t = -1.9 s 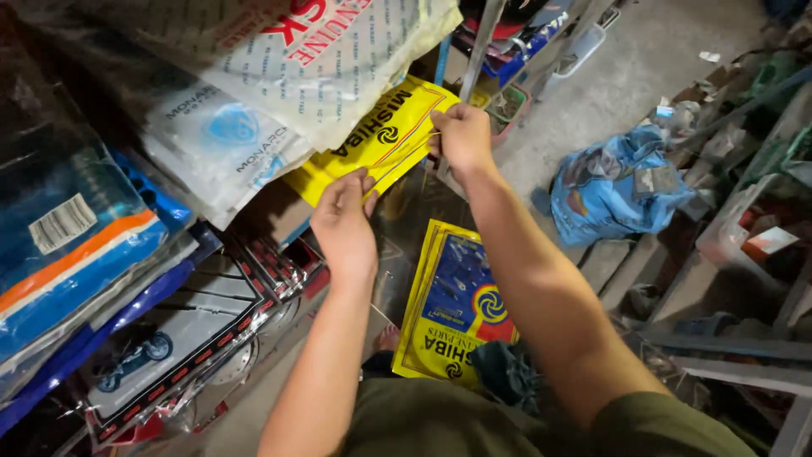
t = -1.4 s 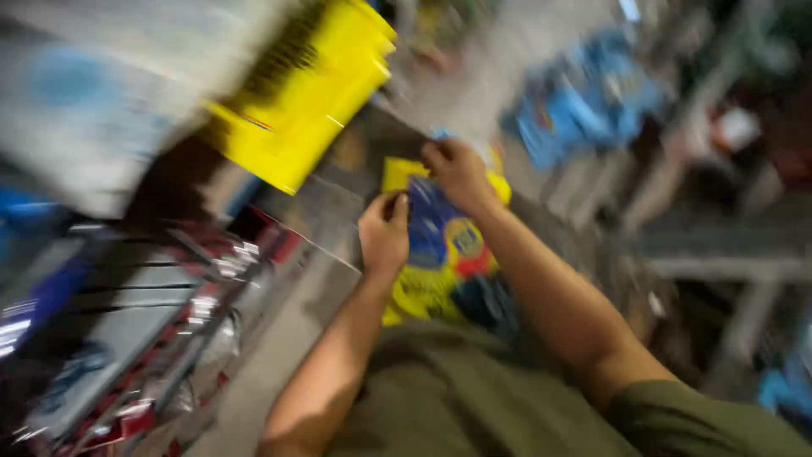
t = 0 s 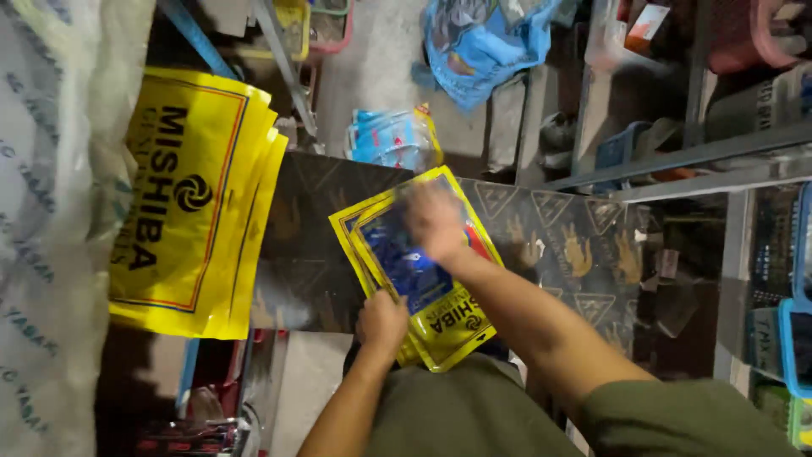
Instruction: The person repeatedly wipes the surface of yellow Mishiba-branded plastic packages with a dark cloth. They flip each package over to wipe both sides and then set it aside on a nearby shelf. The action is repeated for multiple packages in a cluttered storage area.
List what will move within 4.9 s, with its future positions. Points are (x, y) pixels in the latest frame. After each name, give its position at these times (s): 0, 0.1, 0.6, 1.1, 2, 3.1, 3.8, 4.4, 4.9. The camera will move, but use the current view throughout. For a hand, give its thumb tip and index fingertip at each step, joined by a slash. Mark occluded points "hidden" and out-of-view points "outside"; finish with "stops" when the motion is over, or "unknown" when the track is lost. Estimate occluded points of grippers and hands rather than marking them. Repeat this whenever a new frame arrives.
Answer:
yellow Mishiba plastic package: (425, 267) (429, 259) (436, 257) (448, 271) (417, 229) (422, 216) (464, 233) (468, 210) (462, 214)
dark cloth: (425, 203) (438, 198) (428, 270) (513, 376) (408, 207) (491, 299) (590, 259) (446, 161) (466, 249)
left hand: (403, 299)/(393, 304) (409, 293)/(399, 301) (393, 296)/(389, 299) (397, 302)/(397, 308) (443, 322)/(417, 293) (384, 258)/(362, 259) (446, 297)/(412, 278) (435, 291)/(409, 267) (423, 284)/(407, 271)
right hand: (405, 220)/(402, 201) (413, 208)/(420, 184) (411, 273)/(398, 251) (427, 374)/(417, 349) (388, 217)/(384, 187) (432, 297)/(425, 274) (515, 246)/(521, 245) (415, 182)/(410, 159) (426, 252)/(418, 232)

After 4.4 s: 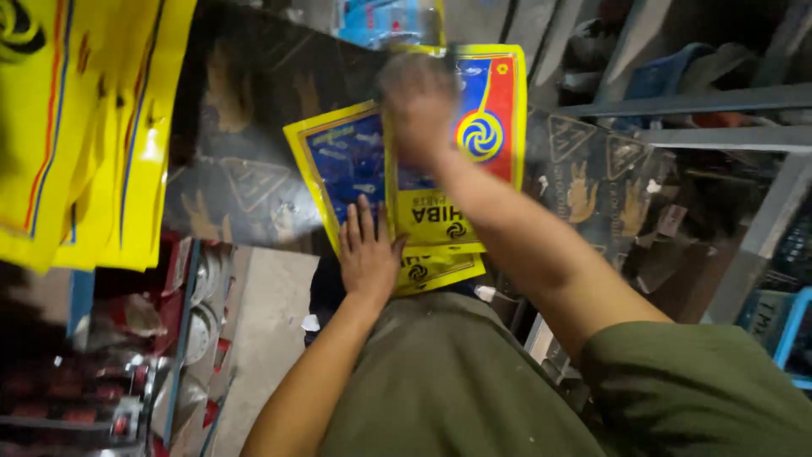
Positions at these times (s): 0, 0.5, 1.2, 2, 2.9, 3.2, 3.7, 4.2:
yellow Mishiba plastic package: (454, 146) (437, 142) (425, 151) (416, 157) (404, 173) (405, 177) (422, 190) (412, 186)
dark cloth: (419, 70) (405, 175) (542, 212) (319, 121) (520, 187) (420, 155) (407, 237) (429, 261)
left hand: (405, 236)/(379, 204) (392, 226)/(376, 208) (482, 281)/(477, 259) (386, 233)/(371, 238) (438, 242)/(408, 201) (414, 248)/(378, 209) (370, 243)/(346, 212) (362, 234)/(340, 212)
right hand: (396, 100)/(394, 69) (399, 190)/(391, 164) (503, 250)/(521, 226) (328, 144)/(308, 107) (479, 222)/(493, 196) (413, 189)/(409, 148) (403, 257)/(382, 241) (431, 290)/(418, 268)

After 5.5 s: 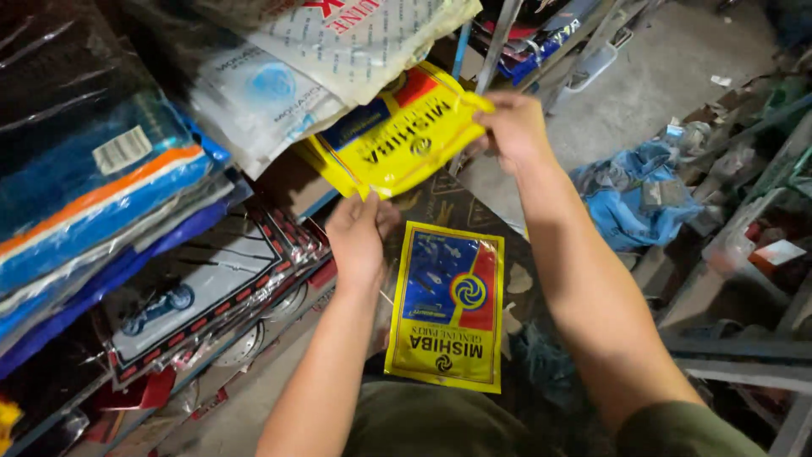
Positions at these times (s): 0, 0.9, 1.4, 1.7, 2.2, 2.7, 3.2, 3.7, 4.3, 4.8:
yellow Mishiba plastic package: (391, 133) (355, 128) stops
yellow Mishiba plastic package: (448, 305) (470, 276) (506, 291) (508, 290) (510, 317) (489, 282) (488, 281) (483, 286) (490, 295) (539, 265)
dark cloth: (548, 362) (526, 323) (515, 227) (476, 225) (551, 279) (550, 242) (524, 345) (526, 237) (479, 300) (578, 346)
left hand: (372, 195)/(373, 194) (435, 309)/(420, 283) (459, 315)/(458, 293) (463, 317)/(459, 291) (460, 315)/(454, 293) (448, 325)/(444, 293) (446, 308)/(445, 288) (445, 295)/(430, 289) (447, 296)/(437, 300) (536, 310)/(537, 281)
right hand: (478, 114)/(487, 98) (521, 320)/(520, 300) (489, 250)/(494, 228) (462, 248)/(459, 227) (544, 287)/(567, 277) (512, 247)/(529, 230) (509, 348)/(520, 326) (506, 244)/(522, 230) (467, 312)/(478, 293) (546, 328)/(556, 321)

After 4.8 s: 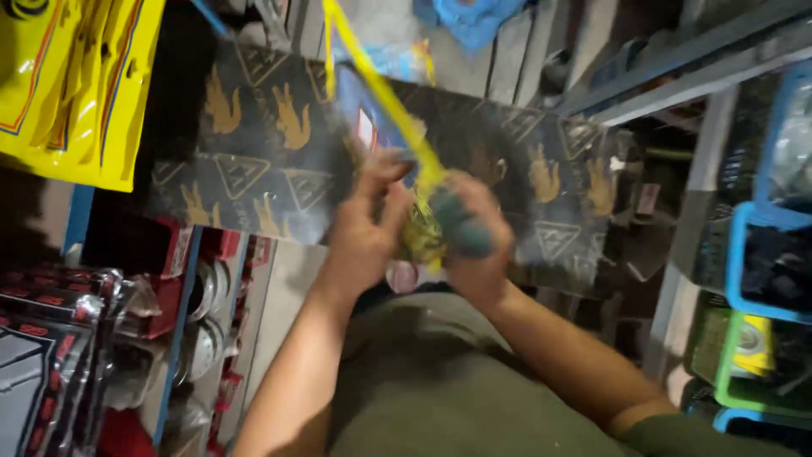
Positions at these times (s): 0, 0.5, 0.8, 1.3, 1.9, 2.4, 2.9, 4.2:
yellow Mishiba plastic package: (384, 133) (388, 172) (383, 165) (391, 164) (371, 163) (384, 164) (369, 178) (355, 160)
dark cloth: (459, 222) (400, 216) (343, 118) (326, 160) (394, 221) (393, 277) (399, 285) (361, 200)
left hand: (407, 194)/(396, 154) (391, 242)/(354, 204) (406, 248)/(360, 207) (407, 242)/(359, 199) (341, 216)/(321, 185) (354, 219)/(326, 205) (390, 260)/(385, 266) (350, 183)/(359, 184)
right hand: (433, 205)/(440, 192) (412, 227)/(415, 188) (336, 134)/(328, 119) (321, 157)/(313, 137) (395, 220)/(388, 204) (429, 253)/(418, 234) (398, 276)/(397, 252) (375, 233)/(354, 164)

